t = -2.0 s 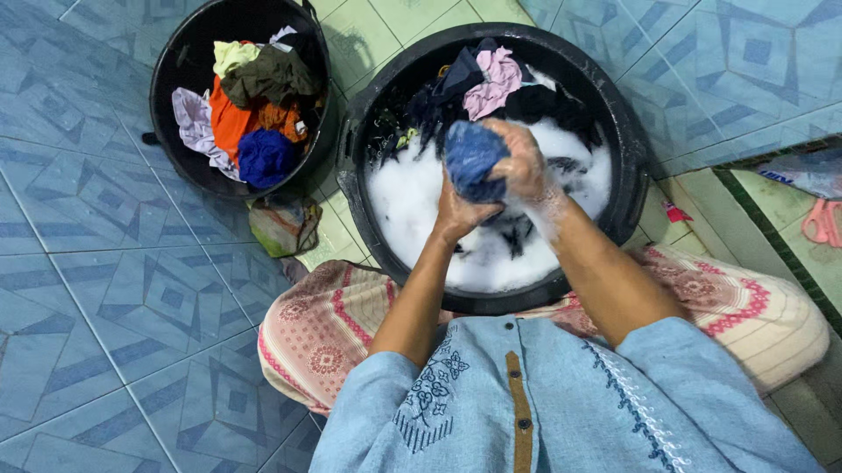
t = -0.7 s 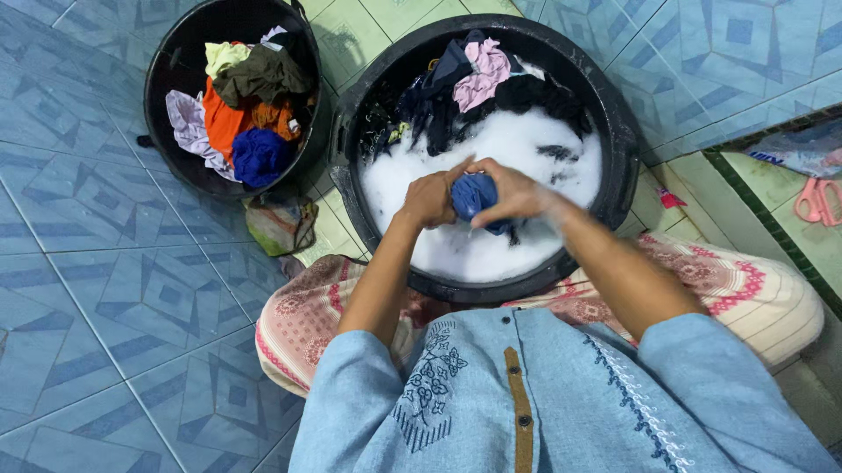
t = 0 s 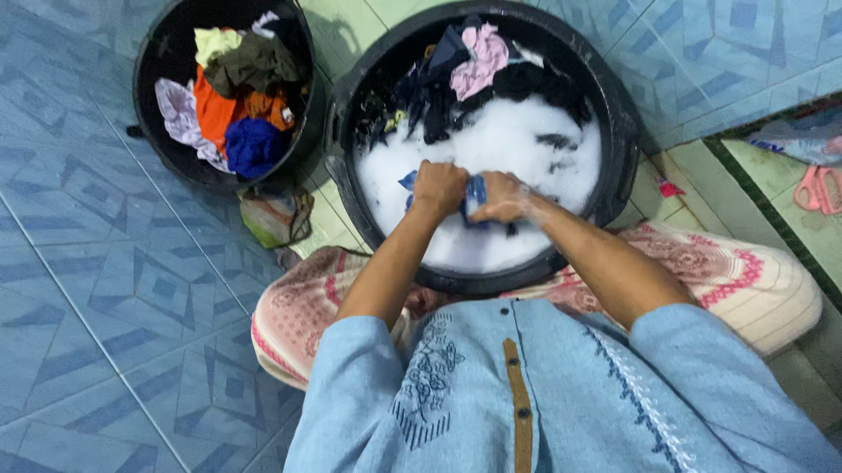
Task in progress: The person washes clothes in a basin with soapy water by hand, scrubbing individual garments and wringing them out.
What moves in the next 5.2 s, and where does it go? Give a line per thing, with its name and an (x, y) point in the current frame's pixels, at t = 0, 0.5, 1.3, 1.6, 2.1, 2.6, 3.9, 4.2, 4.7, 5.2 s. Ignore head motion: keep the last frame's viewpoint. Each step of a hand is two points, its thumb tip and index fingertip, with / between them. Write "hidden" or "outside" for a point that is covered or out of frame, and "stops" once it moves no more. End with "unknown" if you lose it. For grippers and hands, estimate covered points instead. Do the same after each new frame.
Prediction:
medium blue garment: (474, 197) (446, 137) (426, 134) (498, 148) (473, 170) (482, 182) (481, 185) (504, 155) (475, 151) (475, 180)
left hand: (456, 186)/(456, 187) (469, 173)/(463, 161) (454, 163)/(448, 147) (438, 185)/(435, 181) (427, 193)/(402, 182) (481, 193)/(483, 171) (455, 165)/(453, 145) (464, 209)/(455, 174) (445, 156)/(453, 153) (433, 178)/(430, 166)
right hand: (474, 221)/(477, 192) (505, 125)/(475, 141) (485, 159)/(481, 166) (573, 103)/(563, 98) (518, 163)/(512, 127) (502, 181)/(489, 163) (484, 167)/(482, 162) (538, 122)/(524, 111) (487, 184)/(495, 138) (502, 173)/(494, 169)

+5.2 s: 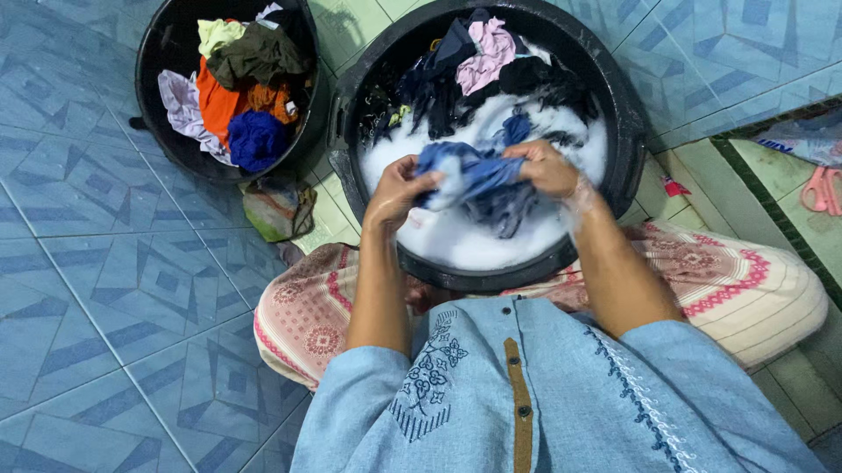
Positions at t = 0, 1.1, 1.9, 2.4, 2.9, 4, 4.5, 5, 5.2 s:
medium blue garment: (476, 180) (475, 182) (484, 158) (491, 170) (552, 164) (490, 195) (496, 167) (493, 180) (496, 179)
left hand: (434, 179)/(431, 166) (443, 182)/(446, 176) (433, 208)/(419, 149) (470, 207)/(469, 194) (463, 218)/(459, 213) (461, 203)/(458, 204) (464, 183)/(454, 155) (476, 234)/(468, 216) (475, 233)/(465, 222)
right hand: (503, 173)/(495, 169) (491, 165)/(513, 135) (553, 132)/(534, 123) (485, 213)/(484, 180) (485, 205)/(480, 194) (515, 176)/(510, 172) (542, 122)/(554, 118) (480, 222)/(479, 197) (481, 221)/(482, 201)

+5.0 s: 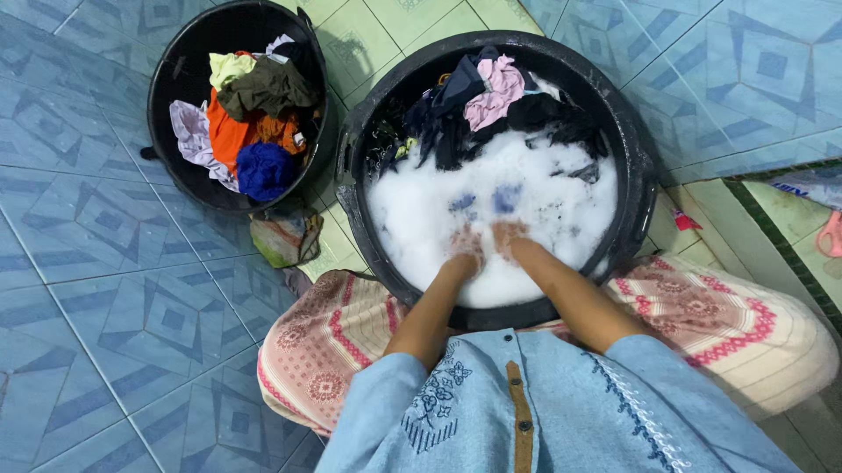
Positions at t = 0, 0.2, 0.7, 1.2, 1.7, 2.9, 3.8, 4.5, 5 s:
medium blue garment: (500, 201) (504, 200) (489, 213) (485, 221) (491, 177) (467, 199) (484, 206) (459, 188) (451, 200)
left hand: (482, 254)/(475, 235) (482, 254)/(471, 242) (475, 202)/(488, 209) (485, 234)/(475, 244) (475, 171)/(498, 174) (465, 189)/(470, 188) (477, 189)/(481, 183) (472, 240)/(475, 199) (482, 249)/(467, 235)
right hand: (487, 244)/(486, 218) (488, 243)/(489, 222) (488, 229)/(485, 186) (502, 230)/(500, 215) (467, 210)/(475, 197) (461, 243)/(479, 210) (483, 145)/(463, 158) (488, 239)/(482, 217) (494, 234)/(490, 208)

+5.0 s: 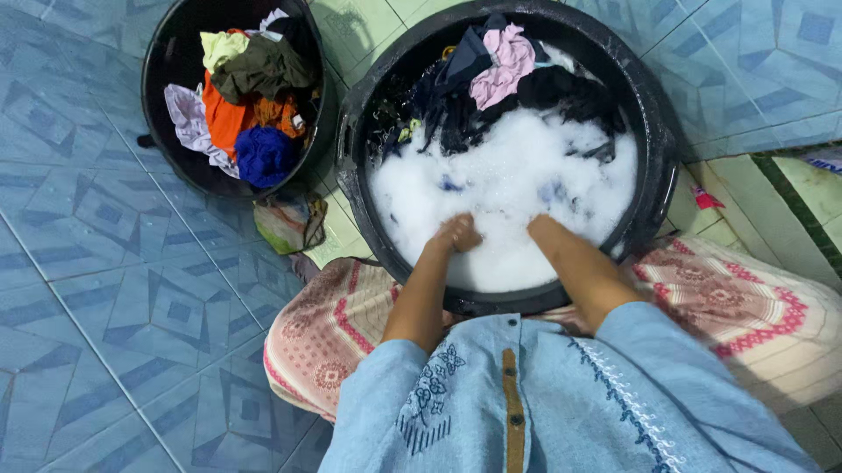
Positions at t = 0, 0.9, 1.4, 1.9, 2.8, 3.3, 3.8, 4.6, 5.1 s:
medium blue garment: (454, 185) (490, 186) (487, 191) (472, 193) (480, 161) (493, 209) (475, 191) (480, 129) (468, 139)
left hand: (486, 235)/(471, 220) (485, 247)/(478, 224) (497, 218)/(463, 177) (469, 219)/(447, 184) (513, 200)/(488, 160) (465, 189)/(469, 179) (464, 208)/(463, 191) (493, 170)/(474, 150) (482, 176)/(466, 158)
right hand: (498, 220)/(494, 193) (492, 213)/(495, 198) (499, 205)/(501, 192) (497, 203)/(491, 184) (521, 194)/(473, 185) (504, 215)/(477, 201) (496, 207)/(490, 175) (502, 158)/(484, 164) (481, 174)/(483, 162)

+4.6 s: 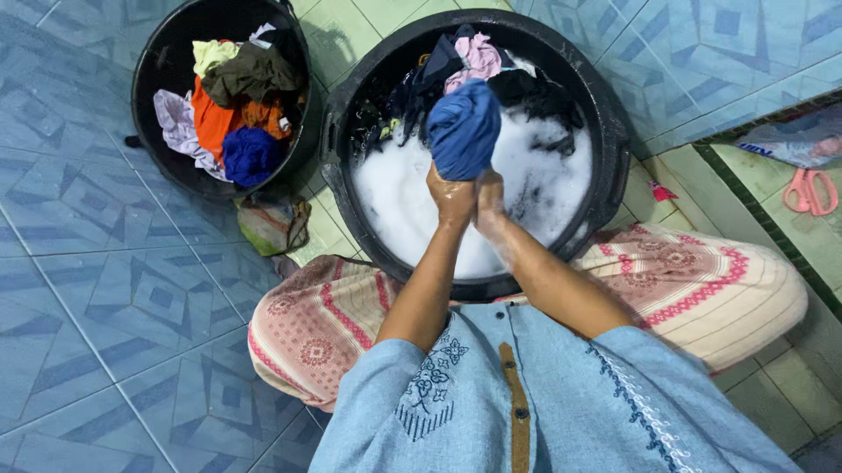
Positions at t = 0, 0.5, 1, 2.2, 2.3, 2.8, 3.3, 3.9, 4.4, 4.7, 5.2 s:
medium blue garment: (463, 131) (452, 140) (453, 175) (218, 121) stops
dark navy garment with orange trim: hidden hidden hidden (424, 136) (424, 136) (455, 202) (500, 172) (443, 174) (432, 167) (461, 166) (489, 148)
left hand: (475, 160)/(458, 143) (465, 168)/(450, 152) (456, 193)/(426, 171) (441, 221)/(426, 198) (445, 219)/(437, 212) (460, 227)/(425, 187) (487, 220)/(449, 172) (464, 248)/(457, 219) (471, 230)/(460, 206) (475, 206)/(459, 183) (428, 156)/(418, 145)
right hand: (484, 157)/(468, 162) (464, 169)/(467, 159) (467, 167)/(445, 172) (462, 222)/(461, 201) (465, 217)/(465, 201) (469, 199)/(473, 191) (546, 154)/(568, 132) (477, 221)/(477, 197) (475, 220)/(474, 206) (470, 160)/(471, 153) (533, 111)/(540, 115)

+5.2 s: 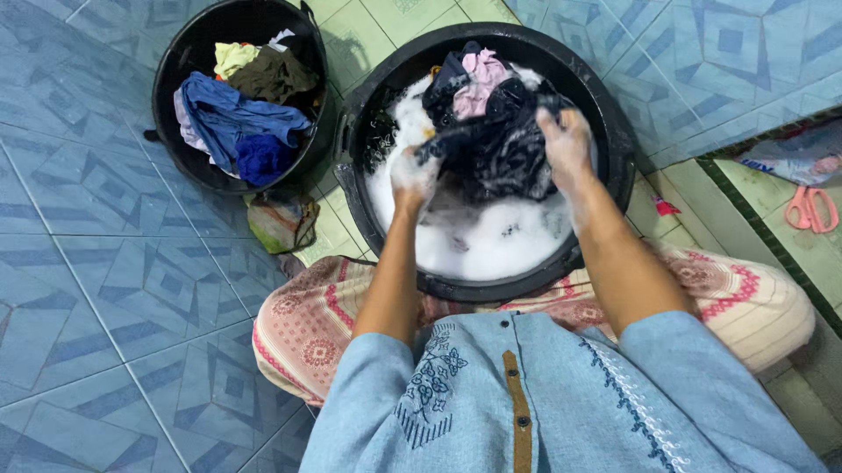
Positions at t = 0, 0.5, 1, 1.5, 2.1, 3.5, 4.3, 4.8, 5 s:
dark navy garment with orange trim: (497, 151) (495, 159) (493, 176) (471, 166) (469, 178) (485, 166) (484, 157) (495, 144) (492, 179)
left hand: (438, 155)/(428, 145) (472, 226)/(462, 215) (466, 193)/(468, 186) (435, 139)/(407, 131) (453, 240)/(433, 220) (476, 144)/(485, 144) (426, 141)/(419, 136) (423, 172)/(414, 140) (463, 200)/(430, 166)
right hand: (541, 114)/(547, 119) (491, 220)/(497, 203) (507, 181)/(497, 173) (497, 153)/(518, 120) (492, 242)/(493, 204) (470, 199)/(488, 129) (556, 123)/(534, 120) (572, 107)/(577, 95) (538, 157)/(551, 140)

